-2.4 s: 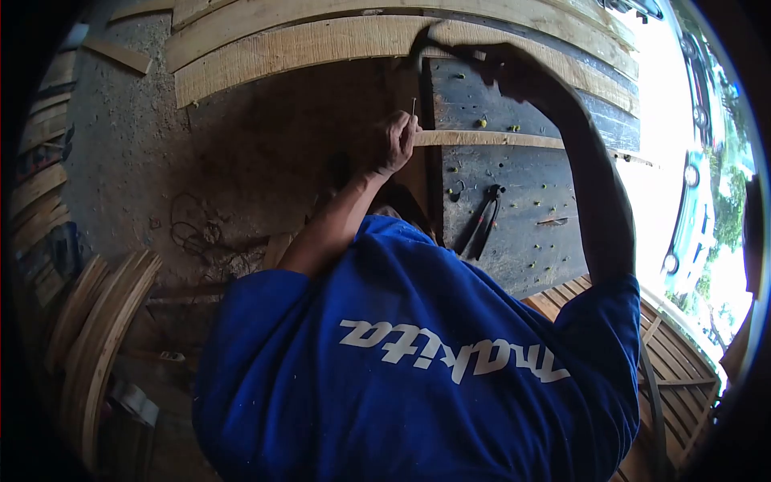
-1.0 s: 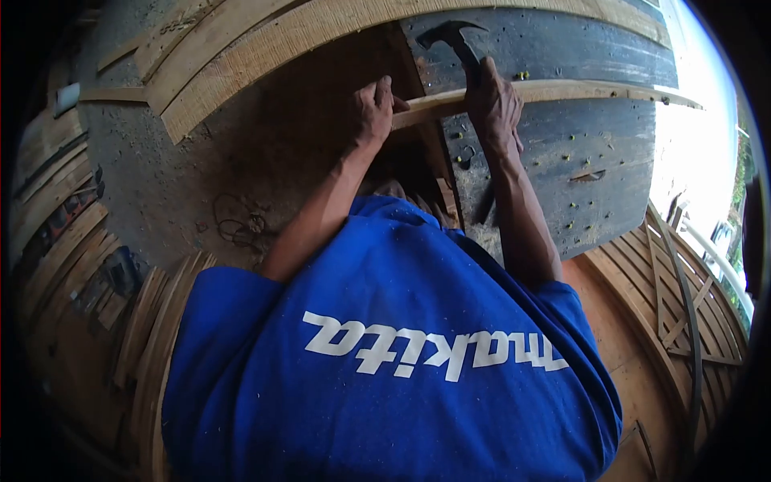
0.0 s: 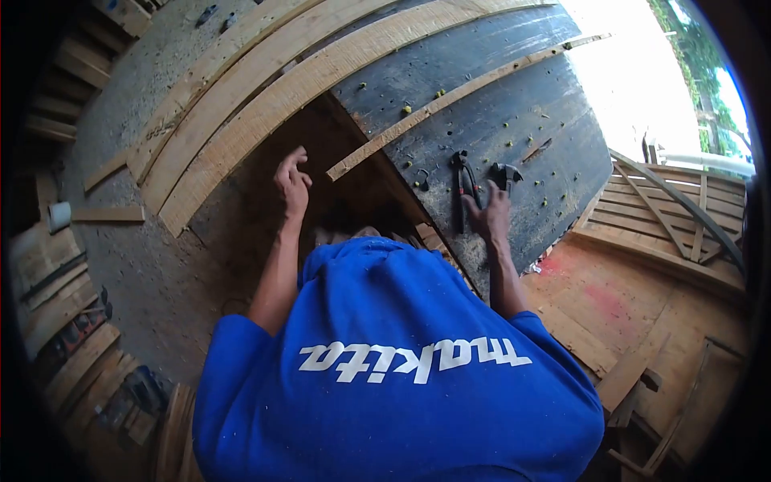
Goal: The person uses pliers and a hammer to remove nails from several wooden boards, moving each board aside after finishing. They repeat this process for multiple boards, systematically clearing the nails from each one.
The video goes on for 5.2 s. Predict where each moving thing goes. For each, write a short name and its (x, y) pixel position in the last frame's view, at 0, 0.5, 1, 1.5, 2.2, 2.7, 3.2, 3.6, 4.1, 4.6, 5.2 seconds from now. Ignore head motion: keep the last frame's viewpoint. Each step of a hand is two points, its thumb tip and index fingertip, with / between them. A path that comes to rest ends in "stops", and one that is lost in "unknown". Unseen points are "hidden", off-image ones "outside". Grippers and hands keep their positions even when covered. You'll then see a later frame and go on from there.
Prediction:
pincer pliers with black and red grips: (465, 189) (464, 176) (350, 144) (352, 159) (359, 161) (343, 152) (357, 152) (411, 217) (427, 237) (415, 207) (405, 209)
long pale wooden board: (464, 89) (451, 97) (452, 95) (463, 89) (464, 89) (460, 92) (483, 79) (452, 96) (467, 87) (404, 138) (392, 150)
left hand: (294, 160)/(298, 144) (350, 176)/(340, 158) (349, 173)/(340, 159) (349, 175)/(340, 160) (349, 177)/(339, 159) (349, 173)/(340, 158) (349, 174)/(341, 158) (359, 187)/(337, 145) (362, 162)/(368, 135) (258, 254)/(255, 219) (265, 256)/(261, 221)
right hand: (465, 199)/(491, 181) (467, 200)/(461, 176) (374, 160)/(358, 146) (378, 151)/(359, 148) (401, 147)/(363, 146) (361, 152)/(353, 146) (391, 126)/(357, 141) (425, 233)/(412, 202) (432, 256)/(426, 225) (432, 239)/(418, 203) (412, 244)/(405, 203)

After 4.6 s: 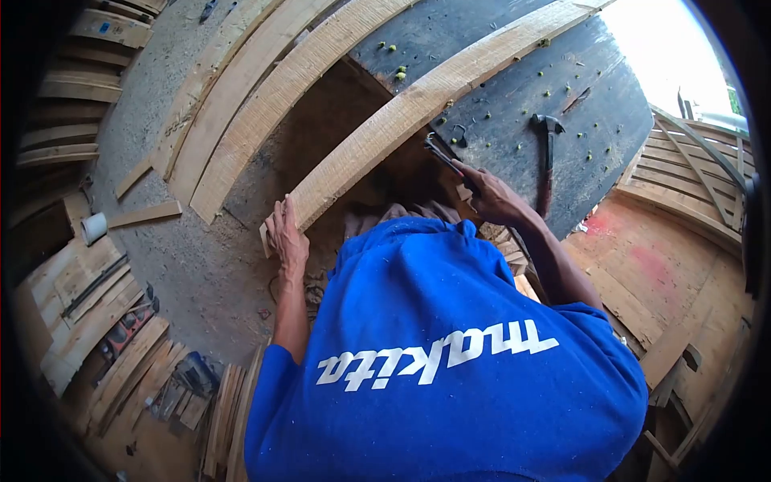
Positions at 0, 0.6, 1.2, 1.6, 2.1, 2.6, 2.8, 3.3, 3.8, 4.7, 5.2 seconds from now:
pincer pliers with black and red grips: (453, 165) (441, 169) (435, 170) (416, 177) (449, 170) (456, 151) (447, 154) (420, 181) (447, 153) (450, 154) (438, 158)
long pale wooden board: (434, 93) (421, 108) (411, 115) (411, 116) (416, 111) (420, 106) (419, 105) (417, 102) (405, 110) stops
left hand: (294, 230)/(286, 195) (301, 231)/(293, 196) (305, 230)/(299, 191) (307, 229)/(302, 190) (298, 226)/(297, 188) (298, 225)/(294, 187) (298, 224)/(294, 185) (292, 225)/(289, 187) (281, 234)/(275, 199) stops
right hand: (475, 199)/(457, 160) (453, 205)/(442, 162) (449, 208)/(441, 168) (402, 208)/(425, 175) (458, 208)/(453, 163) (467, 179)/(458, 143) (454, 191)/(453, 153) (415, 219)/(419, 177) (465, 189)/(449, 146) (463, 188)/(449, 148) (446, 190)/(439, 153)

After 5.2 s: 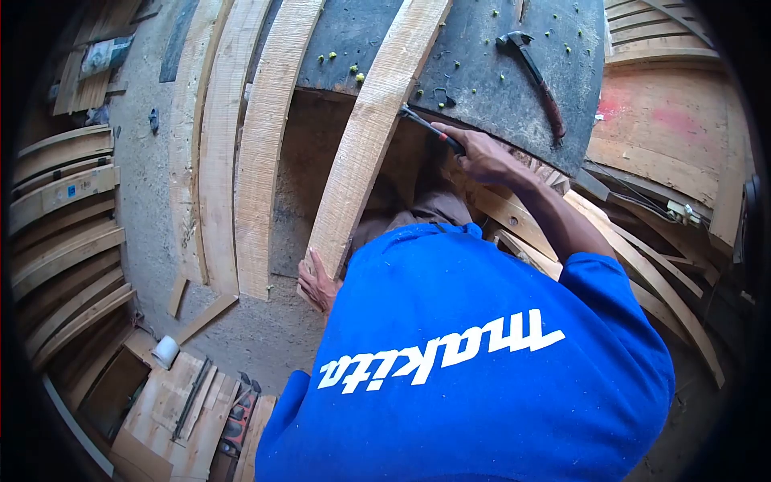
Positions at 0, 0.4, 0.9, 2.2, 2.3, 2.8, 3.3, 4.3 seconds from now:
pincer pliers with black and red grips: (435, 131) (424, 144) (448, 191) (435, 158) (436, 153) (438, 145) (438, 154) (458, 131)
long pale wooden board: (382, 100) (385, 103) (392, 91) (373, 132) (374, 130) (380, 131) (380, 129) (388, 122)
left hand: (336, 273)/(309, 249) (340, 270)/(312, 250) (333, 268)/(312, 251) (341, 277)/(318, 235) (341, 276)/(317, 234) (346, 268)/(320, 234) (355, 264)/(320, 234) (340, 265)/(322, 233)
right hand: (460, 157)/(434, 126) (435, 181)/(429, 140) (450, 199)/(441, 178) (451, 183)/(434, 154) (461, 179)/(435, 148) (478, 172)/(438, 139) (459, 176)/(433, 144) (484, 163)/(459, 139)

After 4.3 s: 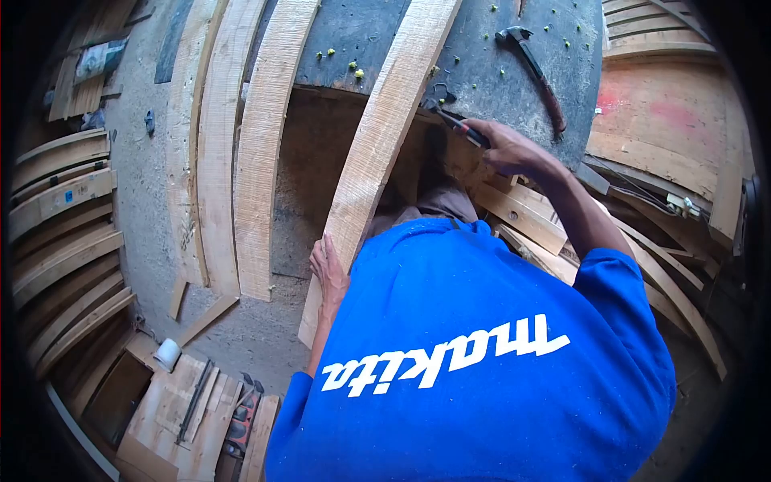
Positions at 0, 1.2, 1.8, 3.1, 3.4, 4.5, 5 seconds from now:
pincer pliers with black and red grips: (461, 127) (456, 113) (434, 146) (450, 121) (463, 108) (501, 82) (503, 78)
long pale wooden board: (388, 118) (390, 115) (391, 114) (384, 114) (377, 115) (362, 95) (374, 104)
left hand: (343, 263)/(324, 232) (346, 266)/(324, 233) (343, 262)/(325, 232) (346, 259)/(315, 228) (342, 266)/(314, 228) (324, 266)/(316, 225) (337, 264)/(315, 225)
right hand: (488, 158)/(462, 134) (492, 131)/(470, 119) (425, 180)/(426, 166) (443, 146)/(442, 135) (473, 134)/(473, 117) (556, 69)/(558, 71) (501, 102)/(515, 72)

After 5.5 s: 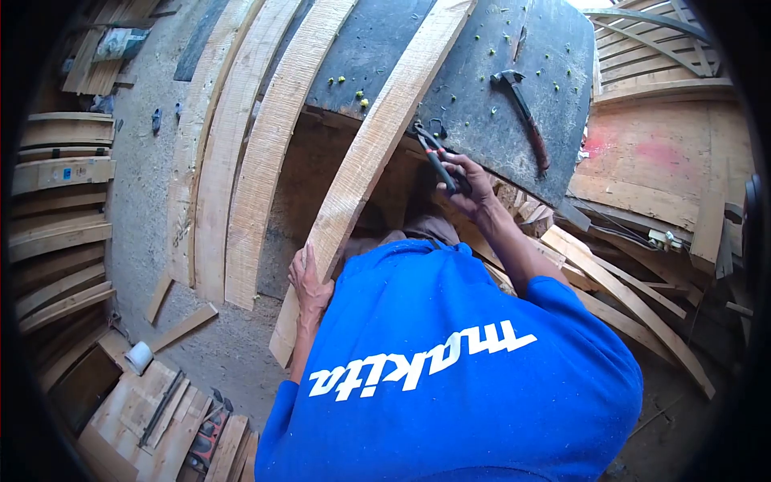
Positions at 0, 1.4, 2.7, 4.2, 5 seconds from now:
pincer pliers with black and red grips: (438, 159) (454, 128) (514, 109) (504, 123) (504, 123)
long pale wooden board: (377, 140) (379, 142) (384, 112) (310, 156) hidden
left hand: (327, 279)/(309, 242) (327, 279)/(307, 242) (313, 281)/(301, 236) (190, 400)/(161, 391) (349, 262)/(253, 230)
right hand: (450, 156)/(441, 154) (471, 159)/(447, 121) (530, 137)/(510, 99) (320, 178)/(286, 161) unknown

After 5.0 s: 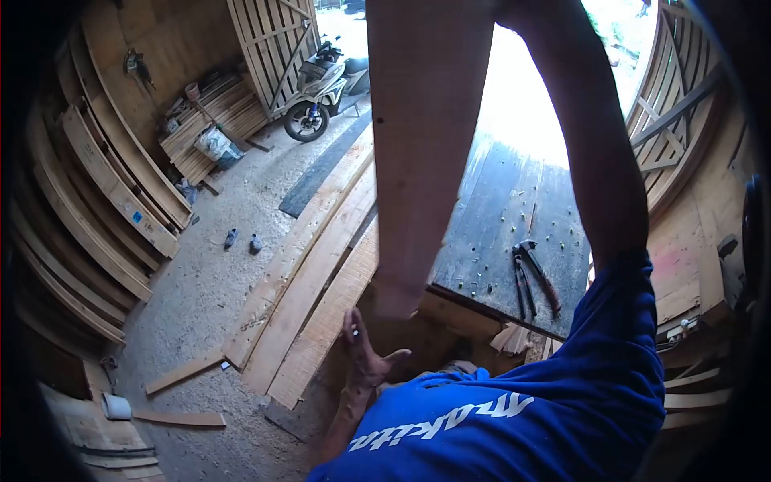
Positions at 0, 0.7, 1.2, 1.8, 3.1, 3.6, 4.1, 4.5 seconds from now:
claw hammer with red and black handle: (541, 276) (541, 276) (541, 276) (538, 272) (539, 252) stops
pincer pliers with black and red grips: (523, 284) (523, 284) (523, 284) (523, 284) (523, 284) (523, 284) (525, 283) (510, 256)
long pale wooden board: (428, 108) (467, 207) (496, 220) (505, 191) (477, 202) (478, 206) stops
left hand: (410, 352)/(355, 309) (324, 385)/(307, 368) (428, 343)/(421, 329) (470, 260)/(462, 252) (433, 248)/(436, 267) (435, 250)/(436, 269) stops
right hand: outside (485, 168)/(485, 173) (521, 190)/(518, 189) (544, 284)/(546, 266) (486, 232)/(487, 232) (503, 248)/(502, 250) (526, 293)/(522, 292) (527, 275)/(513, 254)

